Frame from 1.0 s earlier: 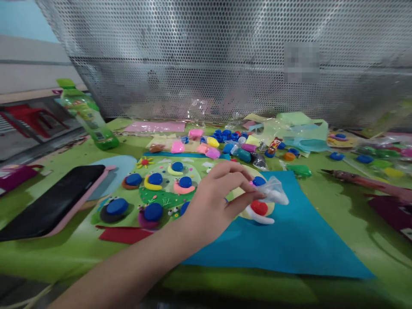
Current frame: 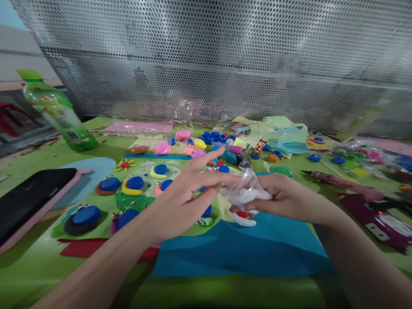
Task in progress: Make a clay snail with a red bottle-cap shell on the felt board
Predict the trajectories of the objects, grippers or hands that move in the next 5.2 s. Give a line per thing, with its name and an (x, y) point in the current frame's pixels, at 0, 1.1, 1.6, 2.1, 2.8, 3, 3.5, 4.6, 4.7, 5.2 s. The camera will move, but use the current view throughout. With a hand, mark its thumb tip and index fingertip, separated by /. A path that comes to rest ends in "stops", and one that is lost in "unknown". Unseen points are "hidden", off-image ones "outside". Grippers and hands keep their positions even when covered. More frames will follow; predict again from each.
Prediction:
small plastic bag of white clay: (246, 191) (237, 197) (241, 194) (238, 187) (241, 200) (239, 201) (247, 171) (276, 180) (274, 179) (255, 185)
left hand: (215, 184)/(240, 178) (232, 197)/(234, 189) (236, 191)/(239, 184) (231, 175)/(230, 184) (237, 198)/(244, 193) (237, 196)/(241, 196) (206, 158)/(210, 158) (219, 164)/(217, 175) (222, 168)/(217, 176) (232, 187)/(240, 186)
right hand: (244, 206)/(232, 200) (232, 204)/(229, 207) (228, 198)/(232, 199) (226, 193)/(234, 199) (233, 217)/(233, 208) (229, 219)/(230, 210) (245, 171)/(242, 178) (267, 168)/(276, 176) (268, 168)/(272, 171) (255, 188)/(254, 186)

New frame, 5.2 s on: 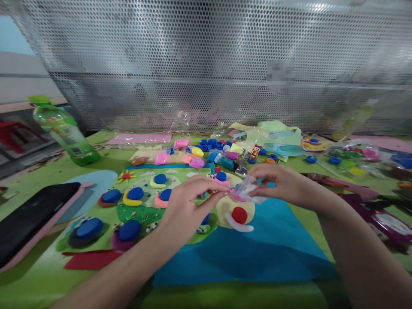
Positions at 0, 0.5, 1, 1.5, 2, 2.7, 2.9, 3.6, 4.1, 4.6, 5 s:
small plastic bag of white clay: (250, 191) (243, 217) (246, 235) (241, 227) (241, 234) (241, 218) (241, 219) (244, 237) (245, 210) (264, 177) (264, 177)
left hand: (225, 194)/(232, 192) (230, 208)/(239, 212) (236, 222)/(249, 218) (229, 222)/(247, 220) (233, 223)/(239, 230) (217, 186)/(222, 184) (225, 198)/(229, 198) (233, 219)/(228, 168) (210, 177)/(196, 152) (217, 181)/(212, 164) (232, 192)/(206, 162)
right hand: (249, 193)/(249, 191) (241, 219)/(223, 178) (242, 237)/(217, 179) (237, 234)/(216, 182) (235, 236)/(212, 185) (237, 224)/(218, 172) (238, 227)/(217, 174) (240, 246)/(213, 179) (243, 205)/(228, 163) (250, 170)/(253, 148) (224, 203)/(215, 193)

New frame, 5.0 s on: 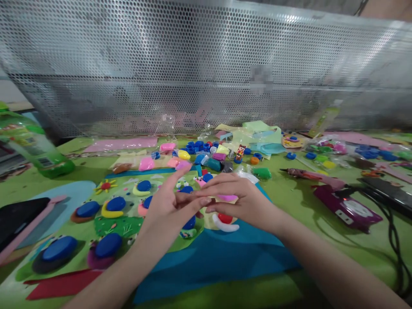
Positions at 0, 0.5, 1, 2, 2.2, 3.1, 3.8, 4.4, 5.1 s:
tiny white clay piece: hidden hidden (222, 186) (214, 194) (212, 195) hidden hidden hidden hidden
left hand: (213, 195)/(189, 166) (206, 189)/(186, 164) (199, 187)/(193, 174) (199, 184)/(201, 195) (204, 194)/(204, 194) (209, 224)/(218, 227) (203, 199)/(212, 197) (193, 205)/(200, 207) (198, 187)/(199, 182)
right hand: (206, 207)/(197, 197) (213, 196)/(209, 195) (214, 188)/(222, 187) (216, 182)/(219, 197) (211, 195)/(217, 199) (214, 224)/(215, 233) (210, 212)/(207, 222) (210, 214)/(210, 226) (211, 195)/(218, 202)

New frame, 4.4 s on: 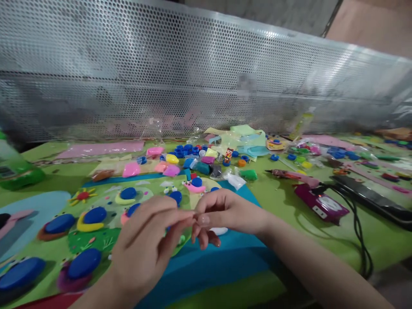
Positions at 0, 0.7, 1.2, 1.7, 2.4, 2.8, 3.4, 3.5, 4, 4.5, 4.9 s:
tiny white clay piece: hidden hidden hidden (190, 211) (199, 208) (201, 213) (206, 220) hidden hidden hidden hidden
left hand: (179, 213)/(186, 214) (185, 193)/(186, 188) (190, 196)/(191, 188) (205, 215)/(196, 214) (199, 208)/(201, 207) (207, 216)/(213, 221) (206, 220)/(215, 215) (201, 215)/(206, 212) (211, 204)/(222, 194) (227, 237)/(223, 203) (219, 221)/(228, 203)
right hand: (197, 220)/(196, 233) (197, 201)/(205, 207) (230, 200)/(230, 204) (242, 217)/(254, 210) (210, 215)/(219, 213) (199, 230)/(218, 219) (208, 219)/(212, 219) (206, 217)/(209, 217) (218, 176)/(203, 172) (237, 179)/(221, 158) (233, 182)/(219, 160)

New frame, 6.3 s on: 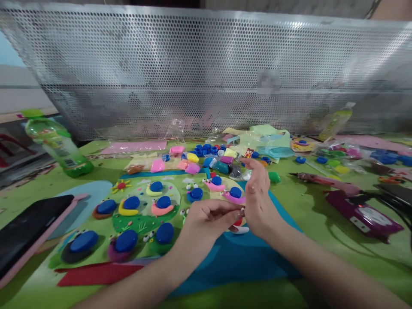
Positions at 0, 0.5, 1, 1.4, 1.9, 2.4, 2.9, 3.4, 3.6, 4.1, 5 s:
white clay snail with red bottle-cap shell: (238, 226) (236, 220) (232, 205) (228, 190) (225, 195) (225, 194) (225, 195) (223, 199) (223, 199) (222, 200) (239, 222)
tiny white clay piece: (243, 209) (214, 188) (203, 182) (204, 186) (207, 188) (210, 188) (210, 188) hidden hidden hidden hidden
left hand: (248, 212)/(248, 214) (220, 191)/(216, 193) (210, 183)/(205, 186) (209, 185)/(202, 186) (211, 187)/(206, 187) (210, 188)/(208, 190) (216, 193)/(211, 187) (213, 186)/(207, 188) (211, 186)/(210, 188) (208, 183)/(208, 184) (205, 179)/(205, 177)
right hand: (251, 185)/(239, 162) (239, 213)/(233, 206) (237, 209)/(233, 201) (239, 198)/(233, 182) (236, 202)/(229, 186) (236, 201)/(228, 186) (237, 202)/(228, 187) (238, 205)/(227, 192) (237, 204)/(228, 191) (235, 205)/(226, 193) (265, 215)/(280, 216)

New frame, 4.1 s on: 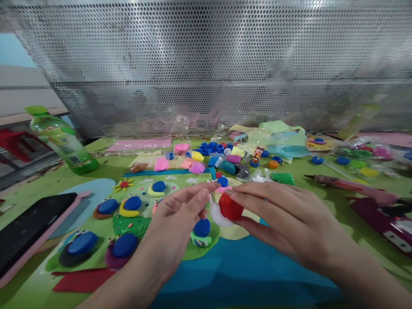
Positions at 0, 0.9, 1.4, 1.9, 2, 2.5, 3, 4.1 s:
white clay snail with red bottle-cap shell: (229, 208) (246, 230) stops
tiny white clay piece: (277, 218) (277, 218) (272, 218) hidden hidden hidden (245, 214) hidden
left hand: (212, 189)/(213, 188) (209, 182)/(209, 180) (206, 186)/(212, 185) (224, 205)/(222, 176) (230, 212)/(226, 178) (232, 219)/(229, 185) (236, 223)/(240, 191) (233, 194)/(226, 178)
right hand: (244, 216)/(233, 200) (277, 224)/(297, 227) (272, 217)/(295, 233) (246, 199)/(254, 209) (243, 201)/(251, 212) (238, 205)/(249, 215) (236, 218)/(239, 207) (247, 227)/(251, 223)

